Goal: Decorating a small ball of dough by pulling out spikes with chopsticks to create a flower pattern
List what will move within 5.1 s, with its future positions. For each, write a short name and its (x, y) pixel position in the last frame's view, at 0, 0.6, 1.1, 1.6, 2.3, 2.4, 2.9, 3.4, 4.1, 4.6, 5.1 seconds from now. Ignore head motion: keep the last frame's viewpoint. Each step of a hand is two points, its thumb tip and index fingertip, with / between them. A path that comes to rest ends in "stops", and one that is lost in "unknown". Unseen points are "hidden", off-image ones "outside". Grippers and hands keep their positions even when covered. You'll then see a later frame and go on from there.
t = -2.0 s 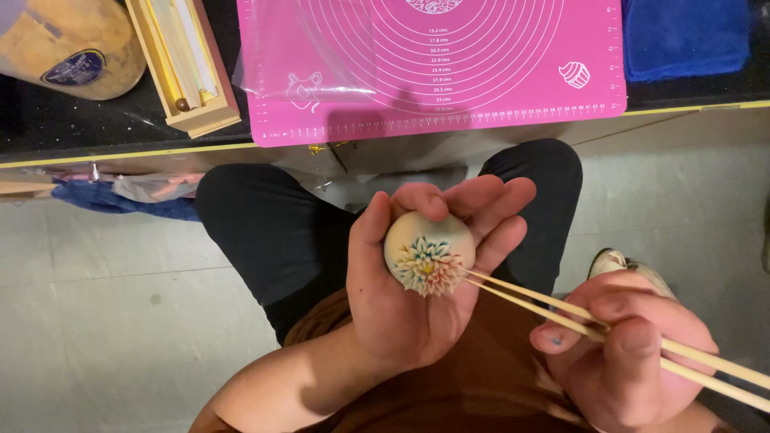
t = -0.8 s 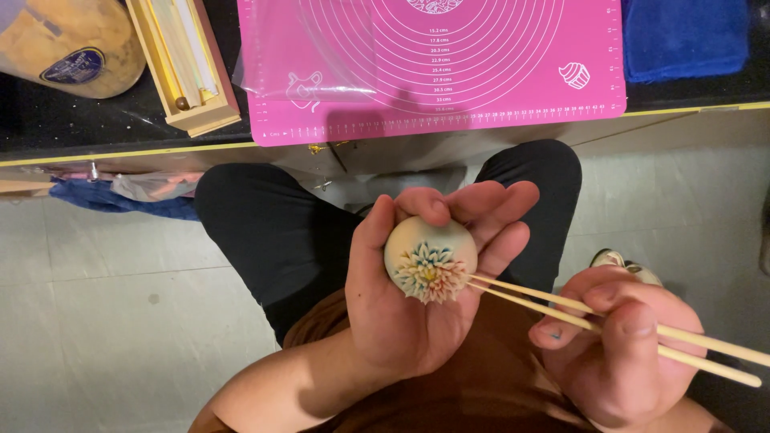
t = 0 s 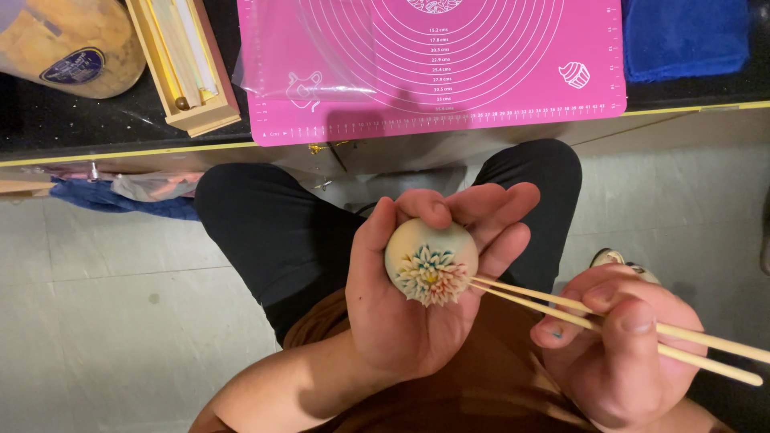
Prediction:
dough ball with flower pattern: (432, 260) (432, 262) (433, 262) (432, 261) (432, 262) (432, 261) (434, 261) (427, 235) (457, 198) (464, 224) (454, 245)
pair of wooden chopsticks: (621, 326) (625, 330) (628, 333) (630, 334) (631, 337) (631, 337) (634, 337) (732, 249) (725, 125) (732, 110) (767, 240)
left hand: (392, 203)/(443, 227) (390, 202)/(443, 230) (393, 203)/(445, 228) (392, 205)/(444, 230) (392, 208)/(444, 230) (393, 207)/(444, 229) (395, 207)/(447, 229) (400, 187)/(441, 204) (431, 156)/(485, 155) (437, 182)/(498, 153) (418, 192)/(485, 184)
right hand: (628, 308)/(593, 299) (632, 311)/(593, 310) (631, 315)/(596, 315) (634, 313)/(585, 323) (637, 318)/(595, 318) (638, 318)/(597, 319) (645, 322)/(609, 315) outside/(757, 232) (734, 98)/(727, 104) (735, 84)/(721, 88) (759, 287)/(740, 288)

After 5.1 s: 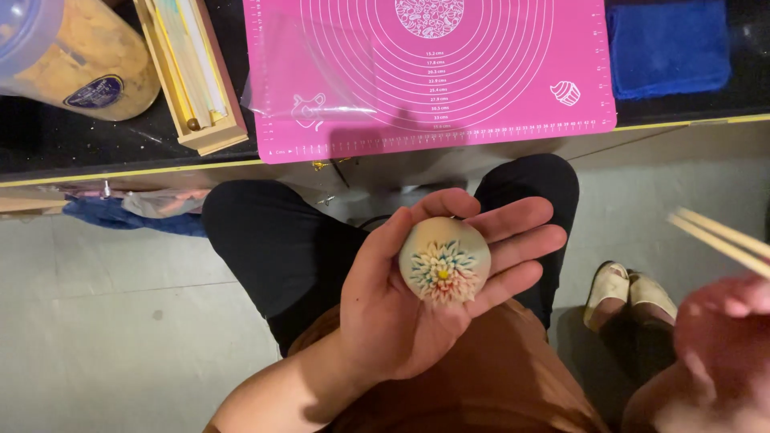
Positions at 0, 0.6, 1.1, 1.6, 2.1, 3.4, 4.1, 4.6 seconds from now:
dough ball with flower pattern: (444, 261) (433, 269) (435, 271) (436, 271) (435, 267) (434, 263) (435, 246) (439, 244)
pair of wooden chopsticks: (752, 253) (633, 328) (625, 322) (624, 323) (626, 321) (619, 310) (687, 289) (736, 91)
left hand: (410, 212)/(471, 205) (405, 221)/(464, 234) (404, 226)/(464, 236) (404, 222)/(462, 233) (405, 226)/(465, 231) (404, 223)/(460, 225) (403, 198)/(462, 198) (410, 190)/(470, 193)
right hand: (748, 299)/(729, 301) (666, 326)/(627, 316) (647, 320)/(611, 304) (643, 320)/(612, 310) (649, 318)/(618, 311) (641, 296)/(608, 290) (730, 274)/(712, 274) (759, 116)/(751, 106)

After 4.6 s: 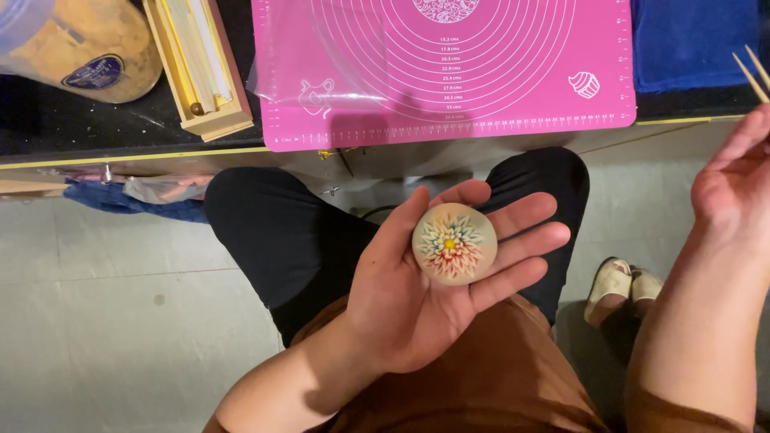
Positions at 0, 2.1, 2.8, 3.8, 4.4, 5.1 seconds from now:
dough ball with flower pattern: (455, 244) (437, 236) (431, 242) (433, 244) (432, 243) (421, 236)
pair of wooden chopsticks: (762, 88) (738, 304) (604, 350) (602, 347) (597, 346) (630, 341)
left hand: (425, 186)/(489, 191) (402, 190)/(471, 171) (392, 190)/(453, 187) (395, 192)/(453, 190) (396, 192)/(453, 190) (380, 190)/(440, 176)
right hand: outside (681, 260)/(681, 311) (569, 313)/(621, 354) (560, 291)/(595, 351) (640, 374)/(611, 332) (662, 337)/(623, 319)

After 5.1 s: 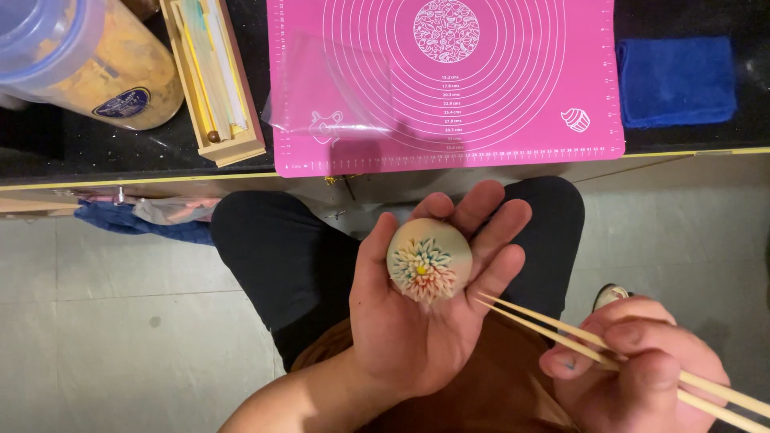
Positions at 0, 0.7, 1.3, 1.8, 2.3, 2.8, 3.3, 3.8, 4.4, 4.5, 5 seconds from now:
dough ball with flower pattern: (430, 260) (431, 269) (430, 269) (430, 269) (431, 271) (431, 271) (432, 270) (433, 272) (434, 271) (434, 269) (442, 248)
pair of wooden chopsticks: (628, 362) (618, 358) (614, 350) (609, 339) (612, 342) (614, 346) (616, 348) (623, 347) (626, 352) (627, 351) (765, 189)
left hand: (391, 216)/(447, 205) (387, 227)/(443, 219) (385, 230)/(437, 224) (385, 230)/(438, 224) (386, 235)/(437, 229) (385, 235)/(438, 229) (388, 233)/(439, 227) (388, 236)/(439, 231) (390, 233)/(442, 230) (389, 230)/(440, 227) (406, 207)/(453, 209)
right hand: (657, 358)/(620, 342) (633, 351)/(596, 333) (628, 345)/(592, 325) (619, 324)/(588, 313) (620, 325)/(586, 316) (626, 326)/(587, 324) (618, 318)/(590, 331) (629, 324)/(591, 328) (600, 317)/(598, 335) (631, 330)/(605, 327) outside/(768, 169)

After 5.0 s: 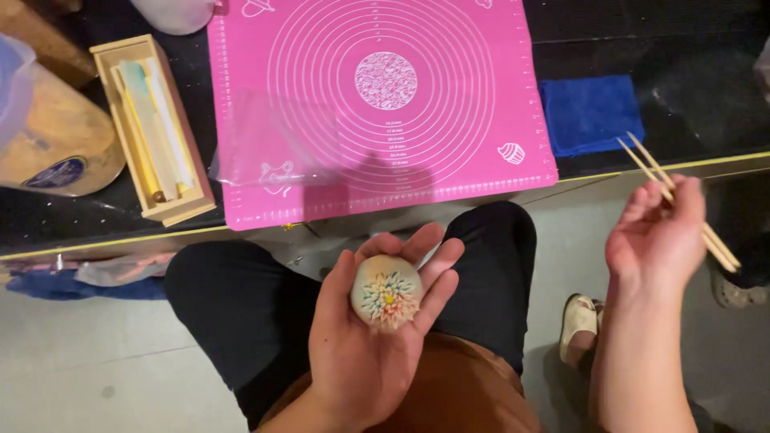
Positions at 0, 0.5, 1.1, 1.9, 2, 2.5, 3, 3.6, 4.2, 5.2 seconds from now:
dough ball with flower pattern: (386, 292) (406, 286) (399, 295) (400, 313) (401, 313) (401, 313) (400, 311) (401, 312) (400, 312) (384, 295)
pair of wooden chopsticks: (679, 202) (667, 190) (672, 223) (566, 404) (563, 405) (560, 400) (550, 398) (552, 399) (550, 400) (581, 356)
left hand: (349, 255)/(392, 253) (378, 258)/(421, 234) (356, 253)/(426, 251) (360, 272)/(422, 265) (363, 270)/(422, 267) (364, 271)/(424, 268) (362, 270)/(421, 266) (364, 271)/(422, 265) (365, 272)/(420, 266) (335, 255)/(393, 247)
right hand: (684, 176)/(678, 185) (664, 165)/(661, 176) (666, 181)/(645, 189) (528, 415)/(585, 404) outside/(584, 405) (587, 410)/(580, 395) (594, 427)/(574, 385) (591, 419)/(580, 385) outside/(574, 384) (597, 354)/(565, 339)

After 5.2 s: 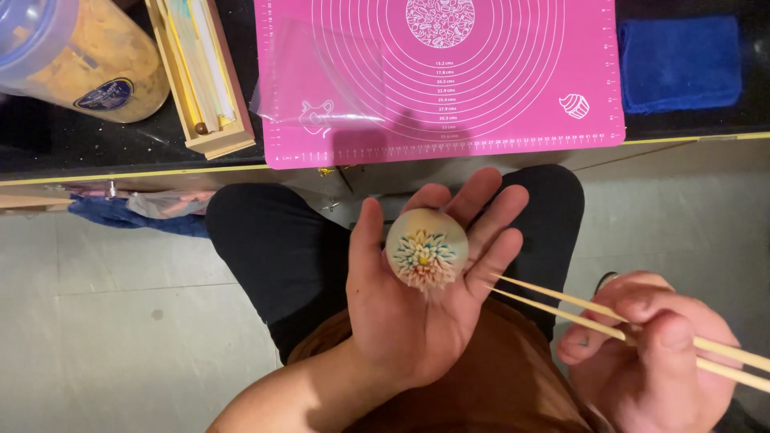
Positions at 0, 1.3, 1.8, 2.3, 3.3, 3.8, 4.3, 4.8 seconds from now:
dough ball with flower pattern: (426, 248) (441, 262) (442, 263) (443, 263) (440, 268) stops
pair of wooden chopsticks: (644, 332) (624, 331) (625, 333) (624, 333) (624, 342) (626, 348) (630, 351) (632, 354)
left hand: (375, 202)/(441, 195) (398, 211)/(458, 211) (400, 212)/(460, 213) (400, 213)/(461, 211) (395, 217)/(454, 220) (394, 218)/(455, 223) (391, 221)/(456, 227) (388, 222)/(453, 228)
right hand: (665, 332)/(624, 313) (634, 316)/(599, 309) (637, 316)/(598, 312) (637, 317)/(601, 312) (641, 335)/(607, 321) (642, 338)/(609, 329) (647, 340)/(613, 331) (650, 341)/(616, 335)

